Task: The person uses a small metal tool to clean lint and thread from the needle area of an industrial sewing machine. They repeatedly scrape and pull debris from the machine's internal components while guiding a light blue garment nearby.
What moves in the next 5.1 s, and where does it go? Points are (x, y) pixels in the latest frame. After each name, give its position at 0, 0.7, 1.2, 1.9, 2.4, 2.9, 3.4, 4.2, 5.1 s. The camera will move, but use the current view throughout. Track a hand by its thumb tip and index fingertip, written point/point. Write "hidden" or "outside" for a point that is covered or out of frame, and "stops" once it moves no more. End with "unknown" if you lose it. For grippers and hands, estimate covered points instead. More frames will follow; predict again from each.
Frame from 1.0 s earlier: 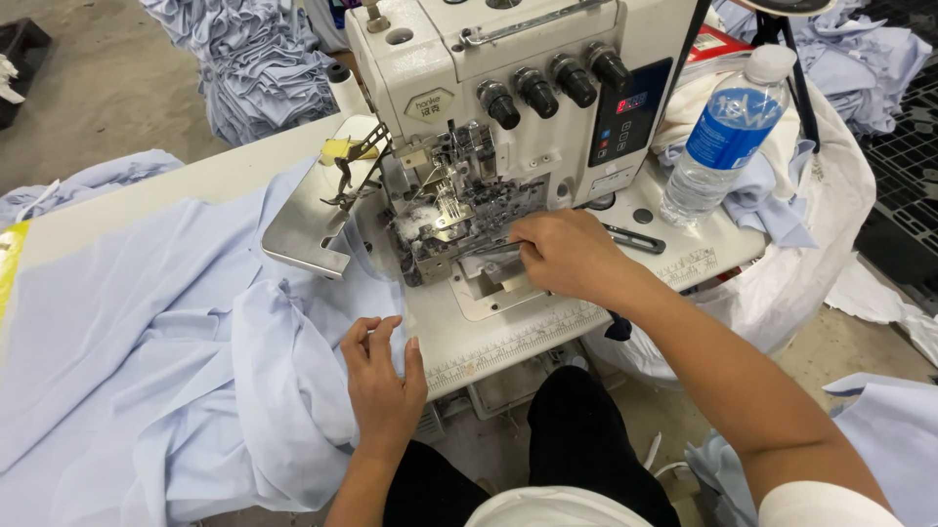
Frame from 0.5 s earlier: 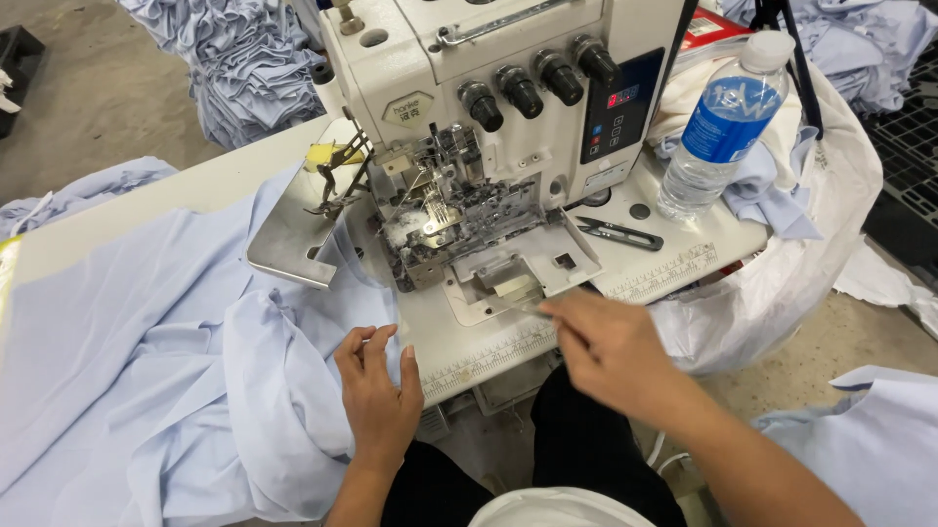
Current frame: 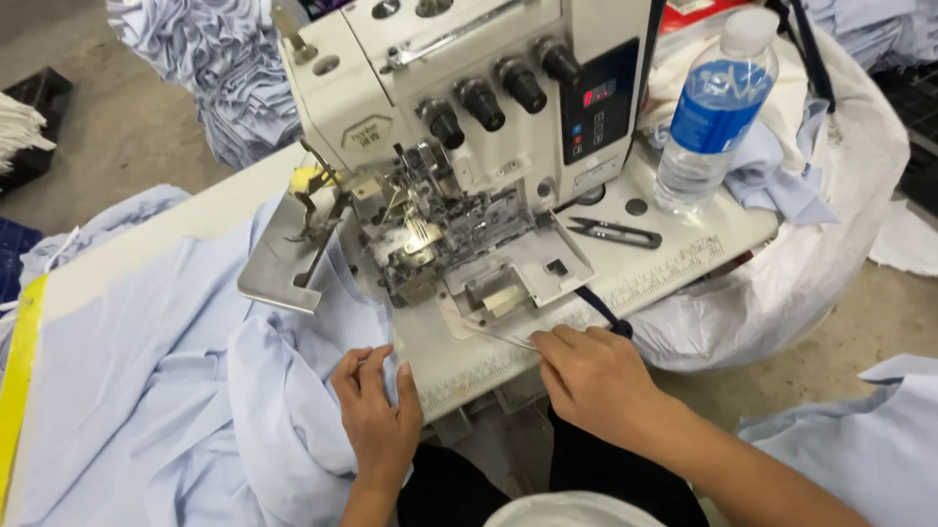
metal tweezers: (507, 338) (531, 238) (518, 225) (511, 220) (508, 222) (500, 228) (486, 235) stops
right hand: (546, 356)/(533, 342) (556, 252)/(544, 238) (549, 242)/(536, 234) (551, 236)/(534, 229) (544, 230)/(529, 229) (538, 237)/(520, 231) (522, 246)/(512, 249) (531, 253)/(519, 256) (524, 239)/(514, 248)

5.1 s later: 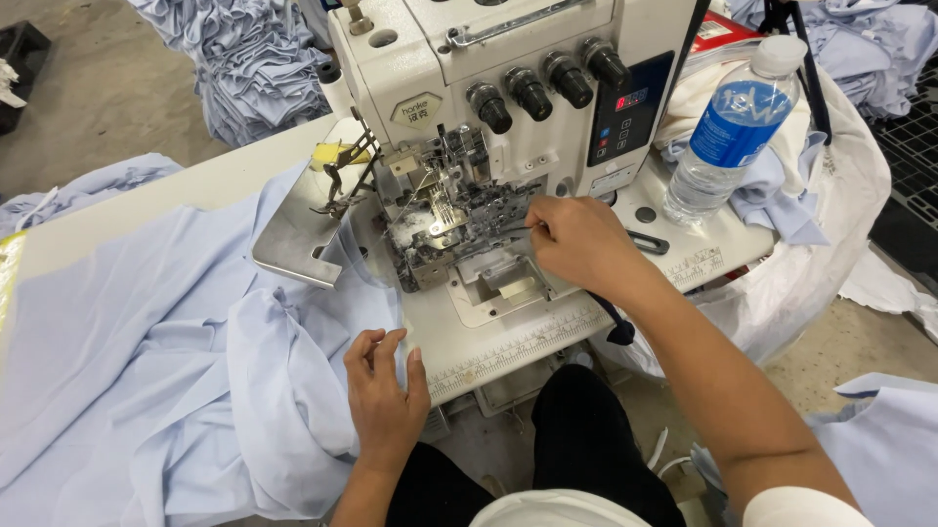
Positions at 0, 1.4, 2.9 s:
metal tweezers: (513, 230) (543, 300) (529, 248)
right hand: (547, 231)/(534, 241) (562, 340)/(543, 314) (552, 263)/(545, 262)

